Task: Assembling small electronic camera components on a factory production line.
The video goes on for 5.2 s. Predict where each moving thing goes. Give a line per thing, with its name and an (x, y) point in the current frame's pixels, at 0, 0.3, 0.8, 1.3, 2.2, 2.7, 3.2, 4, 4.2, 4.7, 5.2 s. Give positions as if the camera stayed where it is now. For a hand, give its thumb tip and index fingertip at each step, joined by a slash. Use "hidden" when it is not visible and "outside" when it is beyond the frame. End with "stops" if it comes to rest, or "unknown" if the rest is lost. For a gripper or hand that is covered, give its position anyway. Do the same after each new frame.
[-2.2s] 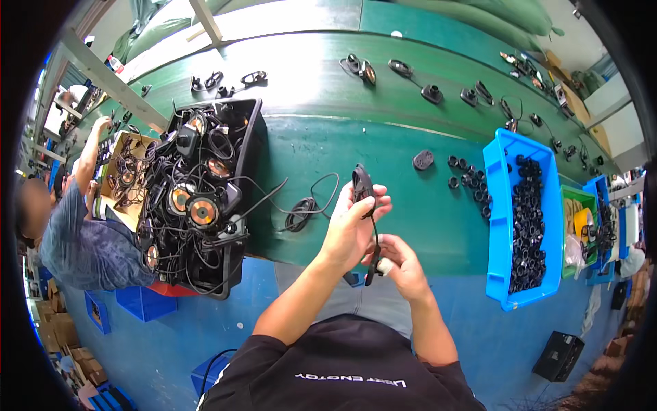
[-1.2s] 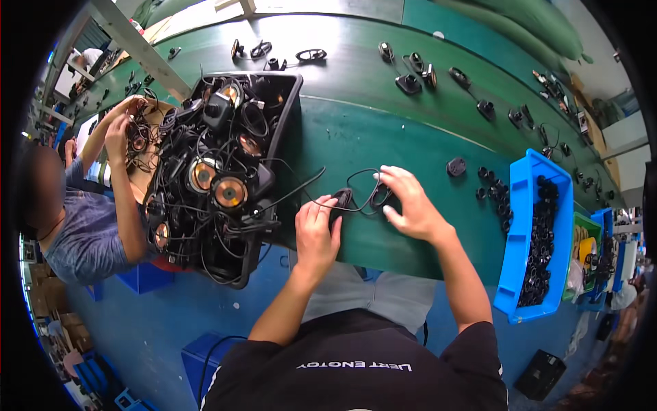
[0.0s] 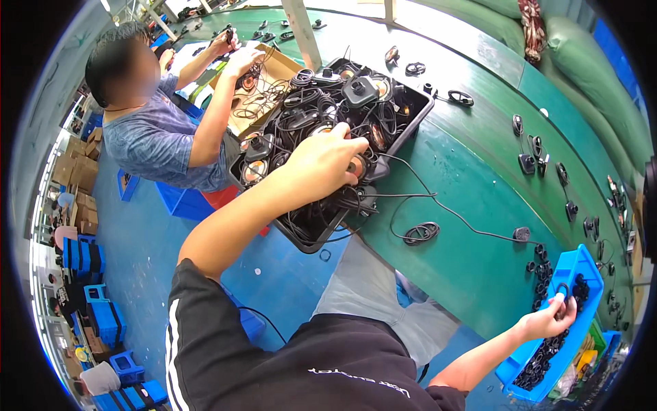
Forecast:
small coiled black cable: (562, 298) (523, 279) (500, 265) (458, 207) stops
black wired unit with copper coil face: (353, 166) (328, 128) (280, 96) (297, 148) (263, 150) hidden hidden hidden hidden hidden hidden
square black wired unit: hidden hidden (377, 222) (364, 220) (376, 211) (383, 205) stops
bunch of tangled black wired units: hidden hidden hidden hidden hidden (355, 129) (363, 118) (372, 78) (363, 102) (364, 132) (369, 155)
left hand: (344, 167)/(353, 149) (329, 139)/(335, 118) (296, 100)/(281, 84) (303, 154)/(296, 139) (259, 163)/(254, 140) (320, 109)/(326, 95) (327, 120)/(346, 101) (334, 73)/(353, 53) (325, 61)/(335, 48) (341, 86)/(349, 82) (364, 96)/(380, 90)
right hand: (561, 296)/(570, 296) (521, 279)/(529, 268) (493, 269)/(505, 255) (372, 227)/(364, 213) (399, 235)/(399, 228) (394, 155)/(378, 132) (378, 83)/(366, 68) (468, 30)/(464, 11) (452, 63)/(443, 47) (449, 125)/(443, 115) (487, 136)/(482, 123)

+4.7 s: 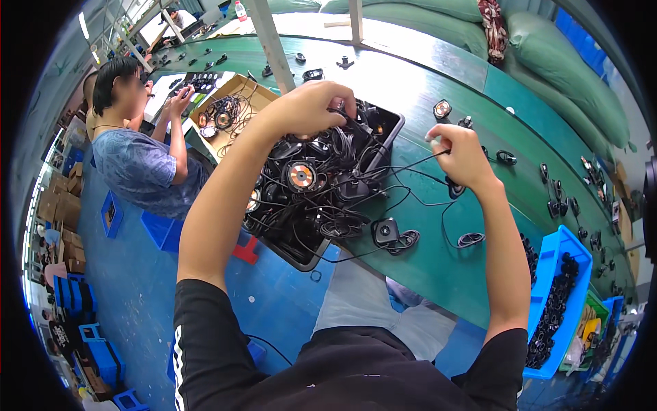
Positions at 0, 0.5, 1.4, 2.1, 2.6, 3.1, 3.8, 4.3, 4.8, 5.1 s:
bunch of tangled black wired units: (364, 164) (375, 190) (378, 125) (513, 180) (460, 222) (466, 227) stops
tangled cluster of black camera units and cables: hidden hidden hidden hidden hidden hidden (364, 184) (426, 144) (441, 103) (493, 139)
left hand: (335, 117)/(343, 111) (360, 126)/(377, 119) outside/(381, 16) (515, 54)/(504, 56) (435, 178)/(443, 165) (308, 264)/(302, 235) (313, 212)/(311, 169) (346, 173)/(348, 151) (315, 50)/(319, 47) (388, 125)/(386, 118)
right hand: (445, 148)/(438, 139) (484, 158)/(480, 146) (536, 110)/(533, 93) (556, 144)/(550, 143) (477, 205)/(478, 197) (365, 257)/(361, 201) (397, 150)/(380, 131) (468, 85)/(442, 64) (535, 83)/(513, 63) (557, 91)/(540, 58)

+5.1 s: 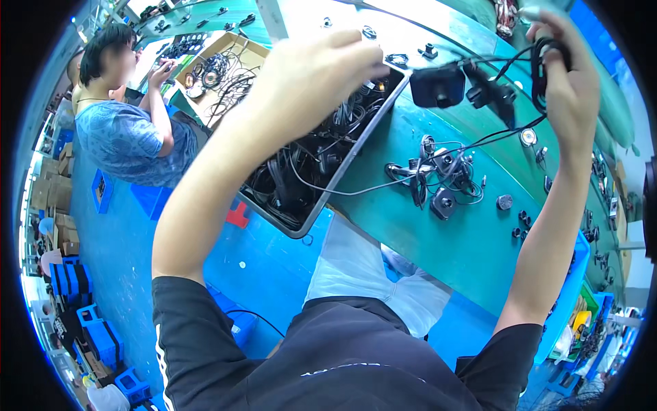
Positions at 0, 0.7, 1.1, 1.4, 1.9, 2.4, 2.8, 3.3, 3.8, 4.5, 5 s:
tangled cluster of black camera units and cables: (477, 87) (442, 169) (434, 167) (427, 167) (384, 155) (434, 137) (489, 117) (452, 133) (475, 150) (462, 171) (458, 172)
tangled black cable coils: hidden hidden hidden hidden (281, 129) (300, 122) (309, 72) (346, 119) (384, 140) (309, 115) (319, 121)
left hand: (366, 66)/(364, 60) (321, 204)/(341, 181) (310, 180)/(322, 153) (276, 172)/(280, 143) (269, 167)/(259, 129) (261, 134)/(266, 103) (265, 43)/(265, 35) (287, 38)/(293, 46) (371, 151)/(404, 116) (254, 107)/(266, 92) (315, 132)/(308, 110)
right hand: (546, 50)/(529, 17) (467, 157)/(455, 141) (334, 198)/(337, 160) (325, 174)/(332, 168) (378, 74)/(353, 52) outside unknown

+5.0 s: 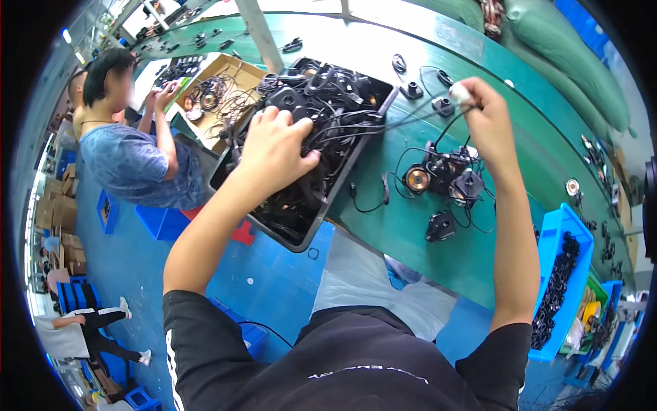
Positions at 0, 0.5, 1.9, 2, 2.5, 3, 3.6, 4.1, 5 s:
tangled cluster of black camera units and cables: (450, 177) (439, 186) (410, 190) (410, 190) (410, 190) (410, 190) (410, 190) (410, 190) (410, 166)
tangled black cable coils: (313, 139) (306, 122) (290, 102) (292, 98) (295, 111) (289, 109) (284, 97) (290, 110) (298, 121)
left hand: (311, 149)/(302, 129) (279, 96)/(280, 84) (270, 124)/(265, 115) (261, 119)/(256, 111) (276, 134)/(271, 135) (243, 116)/(236, 109) (277, 125)/(259, 115) (247, 143)/(237, 138) (258, 124)/(266, 102)
right hand: (460, 104)/(454, 98) (446, 136)/(438, 124) (316, 97)/(317, 93) (320, 86)/(320, 82) (320, 70)/(316, 58) (323, 64)/(322, 55) (311, 67)/(314, 54) (357, 86)/(356, 75) (389, 31)/(371, 10)

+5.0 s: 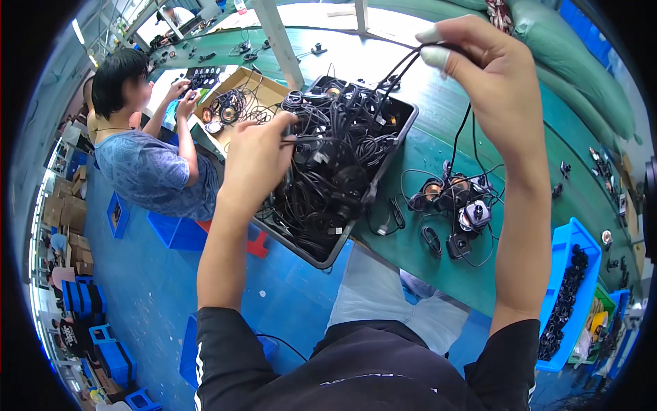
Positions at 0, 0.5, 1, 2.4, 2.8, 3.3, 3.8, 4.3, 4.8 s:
tangled cluster of black camera units and cables: (458, 202) (449, 197) (434, 197) (427, 208) (397, 209) (414, 214) (436, 209) (461, 211) (457, 205)
tangled black cable coils: (334, 144) (317, 104) (310, 143) (320, 142) (313, 143) (313, 169) (309, 171) (336, 175) (329, 183)
left hand: (287, 143)/(295, 121) (270, 111)/(268, 107) (262, 139)/(268, 115) (311, 168)/(308, 123) (332, 182)/(328, 133) (292, 197)/(298, 172) (370, 238)/(378, 170) (334, 203)/(338, 180) (326, 208)/(323, 182)
right hand: (431, 65)/(416, 42) (357, 12)/(349, 18) (328, 50)/(326, 49) (409, 75)/(403, 72) (374, 104)/(367, 97) (407, 142)/(389, 131) (571, 90)/(558, 88) (518, 170)/(511, 162) (389, 215)/(390, 208)

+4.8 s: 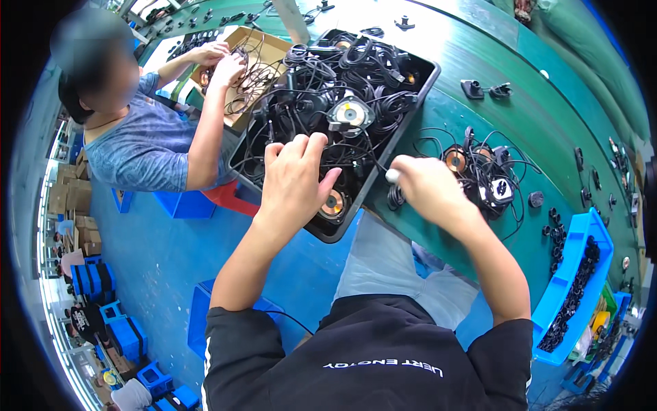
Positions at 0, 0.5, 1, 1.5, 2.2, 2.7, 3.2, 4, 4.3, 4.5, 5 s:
tangled black cable coils: (334, 144) (359, 115) (347, 127) (336, 133) (348, 121) (355, 123) (348, 114) (327, 109) (320, 108) (323, 105) (334, 111)
left hand: (330, 171)/(326, 142) (349, 150)/(356, 125) (321, 159)/(323, 142) (312, 146)/(315, 126) (311, 151)/(314, 140) (318, 161)/(318, 165) (330, 159)/(327, 138) (331, 145)/(333, 128) (330, 139)/(334, 128) (331, 138)/(336, 125) (327, 131)/(333, 118)
right hand: (400, 180)/(401, 172) (397, 37)/(381, 29) (411, 103)/(406, 94) (382, 158)/(382, 153) (375, 118)/(367, 111) (384, 118)/(379, 111) (376, 106)/(366, 98) (382, 155)/(380, 140) (372, 163)/(374, 141) (375, 173)/(369, 150) (397, 181)/(382, 162)

